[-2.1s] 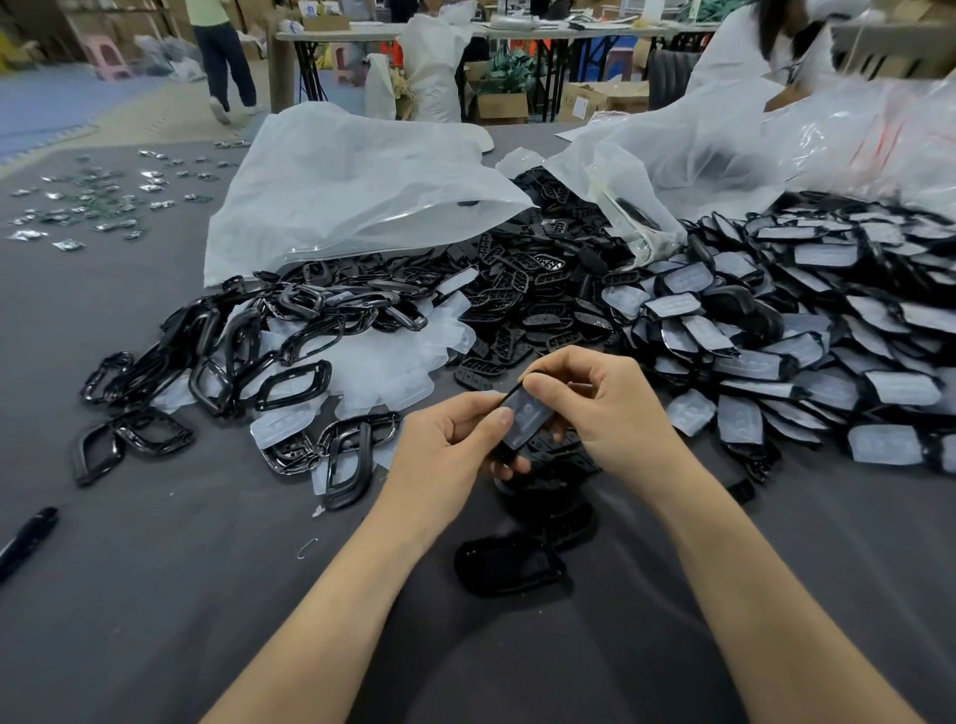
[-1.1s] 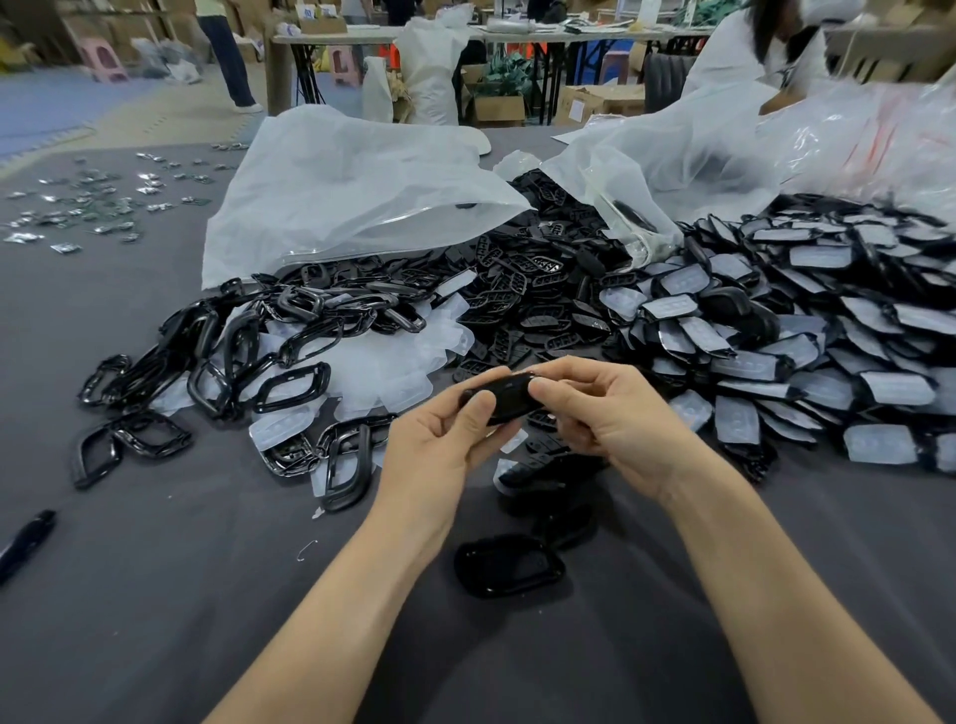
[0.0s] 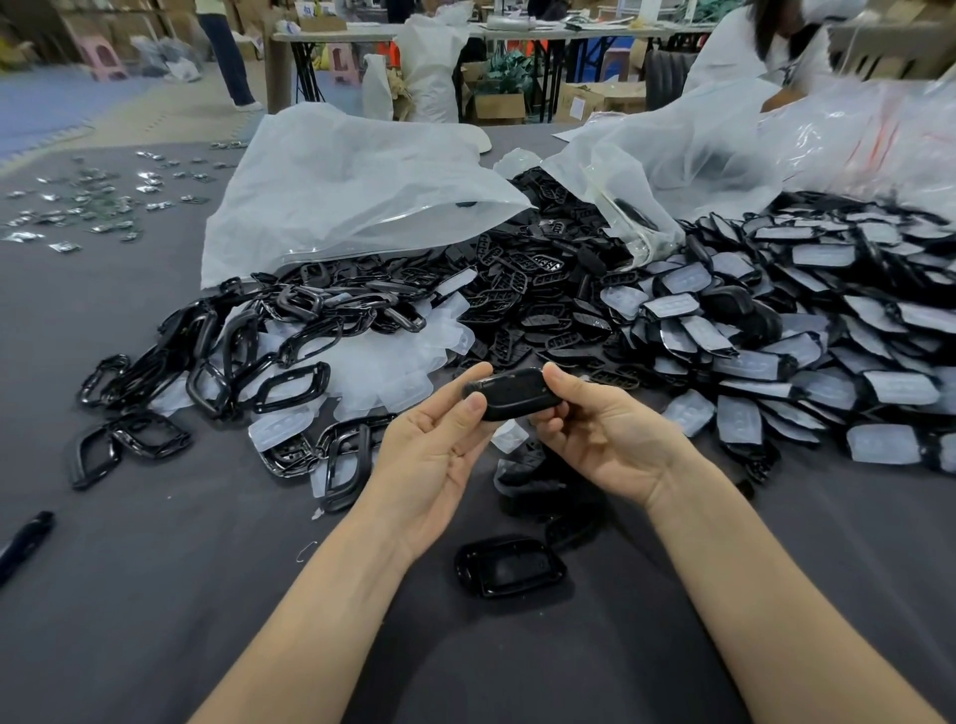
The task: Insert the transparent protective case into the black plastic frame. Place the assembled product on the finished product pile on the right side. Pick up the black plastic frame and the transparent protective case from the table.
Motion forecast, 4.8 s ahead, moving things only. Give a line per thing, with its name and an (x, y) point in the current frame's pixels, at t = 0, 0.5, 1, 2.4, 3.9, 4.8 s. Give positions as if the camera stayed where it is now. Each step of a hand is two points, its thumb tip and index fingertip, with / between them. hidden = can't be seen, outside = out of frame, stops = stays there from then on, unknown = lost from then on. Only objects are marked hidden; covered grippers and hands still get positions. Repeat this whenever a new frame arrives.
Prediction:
black key shell with translucent pad: (511, 394) (513, 398) (822, 296) hidden hidden hidden
glossy black plastic frame: (345, 463) (345, 463) (345, 463) (345, 463) (448, 374) (473, 388)
translucent protective case: hidden hidden hidden (487, 423) (516, 414) (516, 414)
left hand: (482, 403)/(492, 370) (496, 405)/(508, 377) (459, 425)/(465, 393) (453, 405)/(466, 376) (436, 380)/(441, 360) (460, 392)/(471, 355)
right hand: (539, 371)/(521, 384) (546, 392)/(550, 397) (834, 313)/(838, 317) (487, 406)/(498, 411) (536, 380)/(552, 386) (556, 384)/(556, 368)

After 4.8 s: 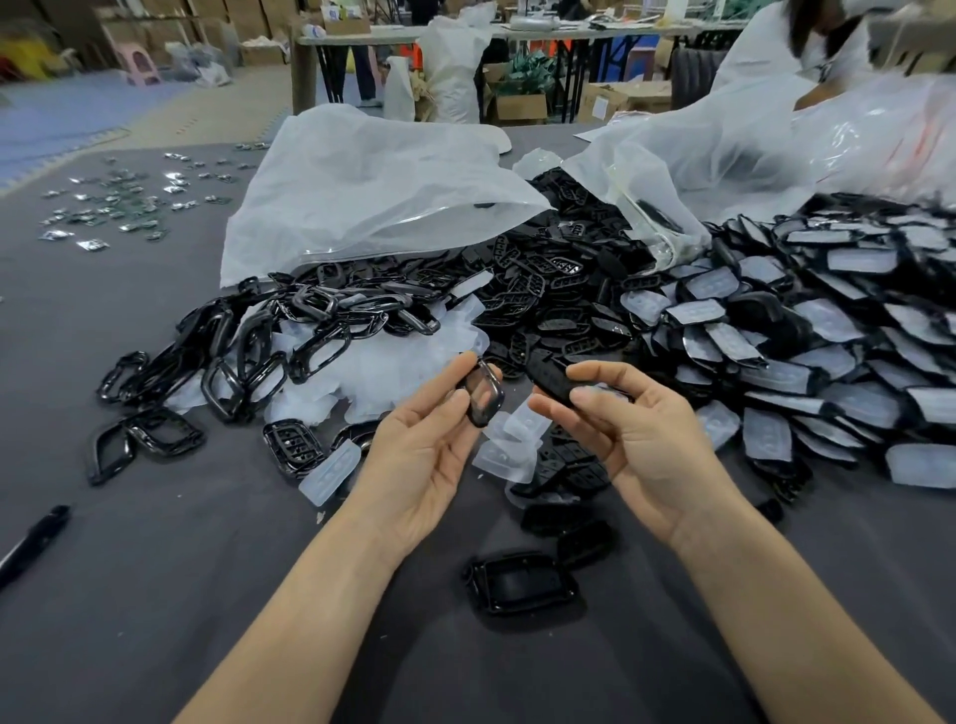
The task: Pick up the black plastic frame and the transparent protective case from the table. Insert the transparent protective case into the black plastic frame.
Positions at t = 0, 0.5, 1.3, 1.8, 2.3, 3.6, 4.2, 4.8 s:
glossy black plastic frame: (482, 394) (509, 409) (513, 436) (510, 438) (513, 438) (513, 395) (510, 391) (513, 399)
black button insert: (551, 376) (538, 382) (522, 394) (520, 396) (528, 397) (520, 392) stops
left hand: (470, 397)/(482, 359) (500, 411)/(507, 361) (498, 392)/(528, 398) (495, 386)/(522, 401) (506, 401)/(520, 411) (519, 408)/(521, 383) (510, 406)/(513, 389) (514, 408)/(524, 389)
right hand: (569, 392)/(569, 374) (556, 393)/(551, 378) (557, 402)/(549, 386) (553, 413)/(540, 393) (559, 402)/(543, 388) (529, 413)/(531, 394) (530, 409)/(526, 402) (524, 413)/(527, 409)

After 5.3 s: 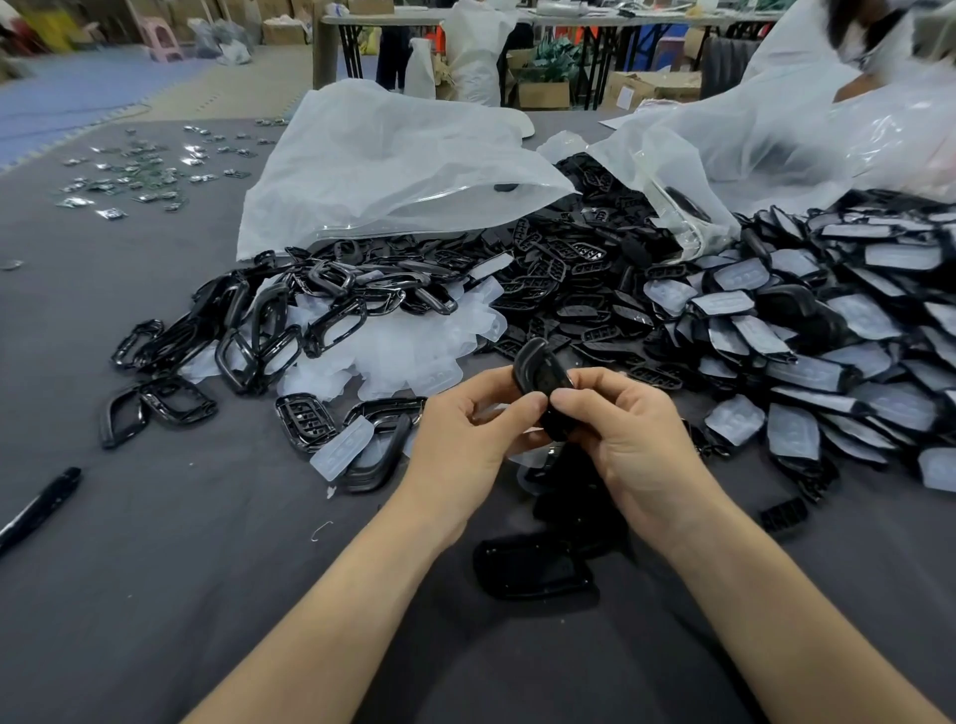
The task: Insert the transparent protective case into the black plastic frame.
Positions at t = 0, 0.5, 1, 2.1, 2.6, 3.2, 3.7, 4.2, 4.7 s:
glossy black plastic frame: (545, 388) (543, 394) (533, 393) (461, 364) (483, 372) (528, 395) (529, 399) (524, 396) (507, 388)
black button insert: (548, 384) (546, 388) (535, 391) (462, 360) (484, 367) (529, 390) (530, 394) (526, 392) (509, 385)
translucent protective case: hidden hidden hidden (543, 406) (582, 384) (582, 369) (590, 384) (608, 390) (575, 386)
left hand: (541, 399)/(554, 375) (537, 387)/(545, 373) (522, 390)/(534, 379) (466, 366)/(479, 352) (478, 370)/(502, 359) (526, 391)/(551, 373) (529, 397)/(557, 376) (524, 392)/(550, 377) (501, 385)/(526, 374)
right hand: (541, 399)/(545, 391) (537, 421)/(541, 413) (532, 424)/(539, 407) (555, 406)/(555, 362) (580, 388)/(562, 359) (580, 364)/(583, 361) (548, 389)/(553, 368) (574, 374)/(573, 374) (583, 360)/(587, 347)

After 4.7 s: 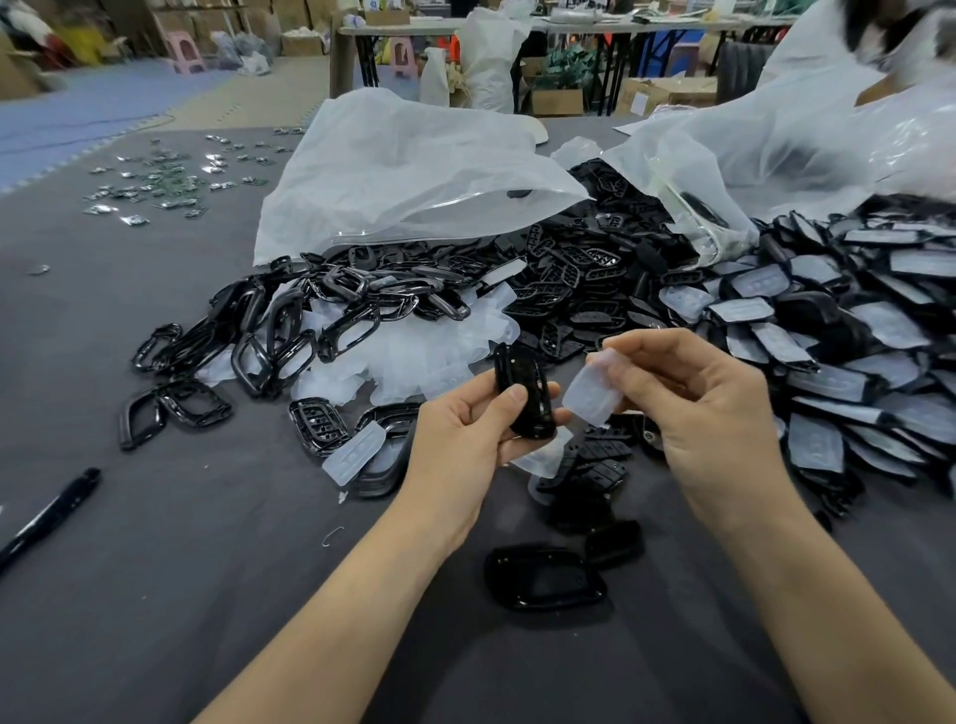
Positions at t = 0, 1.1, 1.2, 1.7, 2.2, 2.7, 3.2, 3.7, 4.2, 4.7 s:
glossy black plastic frame: (524, 391) (565, 420) (568, 421) (569, 434) (575, 440) (578, 432) (586, 420) (556, 399) (570, 404) (570, 401)
black button insert: (526, 388) hidden hidden hidden hidden hidden hidden (556, 398) (572, 399) (572, 397)
translucent protective case: (595, 390) (565, 424) (568, 427) (567, 438) (576, 443) (580, 429) (583, 420) hidden hidden hidden
left hand: (518, 388)/(543, 377) (579, 414)/(604, 388) (579, 416)/(602, 389) (549, 411)/(604, 395) (562, 426)/(596, 403) (564, 424)/(592, 397) (595, 440)/(600, 384) (539, 397)/(569, 386) (539, 399)/(579, 383) (541, 403)/(570, 380)
right hand: (602, 363)/(606, 350) (569, 400)/(571, 382) (570, 397)/(578, 368) (571, 405)/(579, 398) (567, 393)/(573, 402) (582, 381)/(586, 386) (587, 390)/(585, 381) (586, 383)/(574, 387) (602, 383)/(594, 385) (606, 379)/(602, 376)

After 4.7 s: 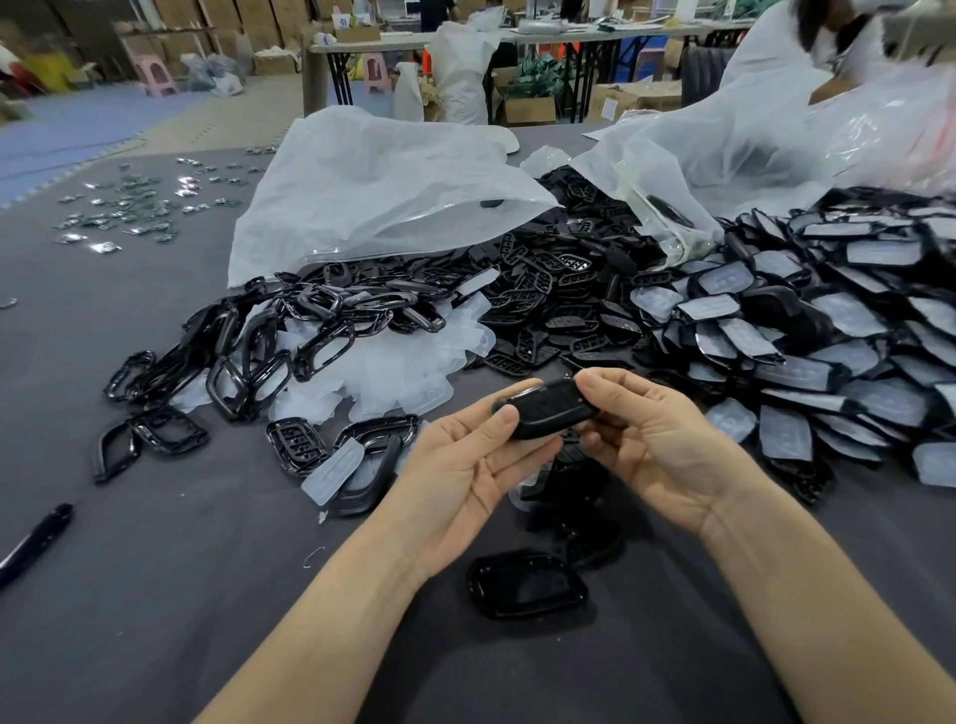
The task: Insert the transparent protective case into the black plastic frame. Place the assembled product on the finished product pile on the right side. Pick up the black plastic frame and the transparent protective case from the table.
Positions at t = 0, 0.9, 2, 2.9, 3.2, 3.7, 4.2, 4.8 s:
glossy black plastic frame: (545, 408) (536, 403) (821, 275) hidden hidden hidden hidden hidden
translucent protective case: hidden hidden (610, 402) (558, 383) (546, 399) (535, 432) stops
glossy black plastic frame: (378, 431) (378, 431) (378, 431) hidden hidden (382, 386) (400, 369) (535, 381)
black button insert: hidden hidden hidden hidden hidden hidden (570, 459) (561, 369)
left hand: (516, 411)/(545, 386) (507, 407)/(536, 379) (501, 444)/(521, 395) (423, 409)/(419, 361) (394, 410)/(405, 370) (379, 390)/(367, 351) (413, 354)/(401, 350) (522, 417)/(528, 369)
right hand: (578, 384)/(575, 381) (565, 391)/(567, 386) (836, 280)/(822, 271) (568, 375)/(565, 384) (555, 389)/(554, 384) (572, 398)/(542, 394) (538, 489)/(541, 475) (559, 379)/(558, 363)

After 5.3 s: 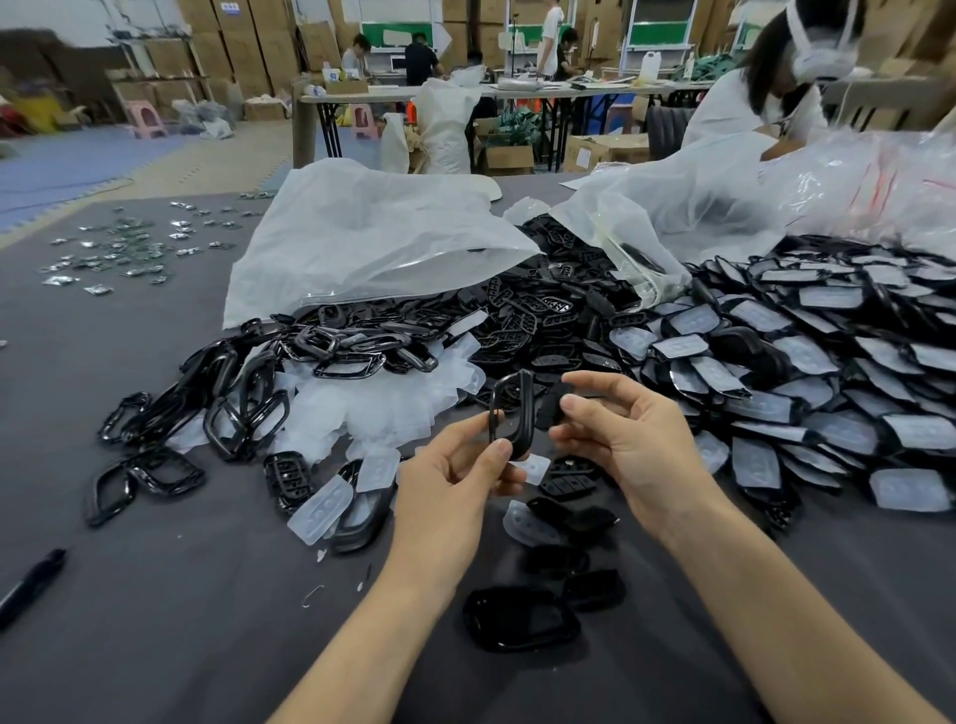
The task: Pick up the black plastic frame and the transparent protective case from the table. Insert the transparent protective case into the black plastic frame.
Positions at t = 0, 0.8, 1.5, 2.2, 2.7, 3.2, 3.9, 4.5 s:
glossy black plastic frame: (511, 415) (509, 412) (509, 414) (530, 426) (509, 418) (507, 419) (510, 418) (525, 428)
black button insert: hidden hidden hidden hidden hidden (582, 480) (566, 409) (534, 424)
left hand: (506, 443)/(510, 415) (492, 437)/(500, 428) (494, 436)/(502, 428) (513, 450)/(521, 439) (497, 440)/(504, 436) (494, 441)/(500, 433) (494, 442)/(502, 434) (510, 450)/(517, 441)
right hand: (558, 402)/(559, 384) (566, 397)/(571, 400) (564, 404)/(568, 402) (558, 378)/(532, 401) (558, 411)/(569, 395) (558, 500)/(564, 484) (582, 412)/(572, 389) (553, 419)/(543, 400)

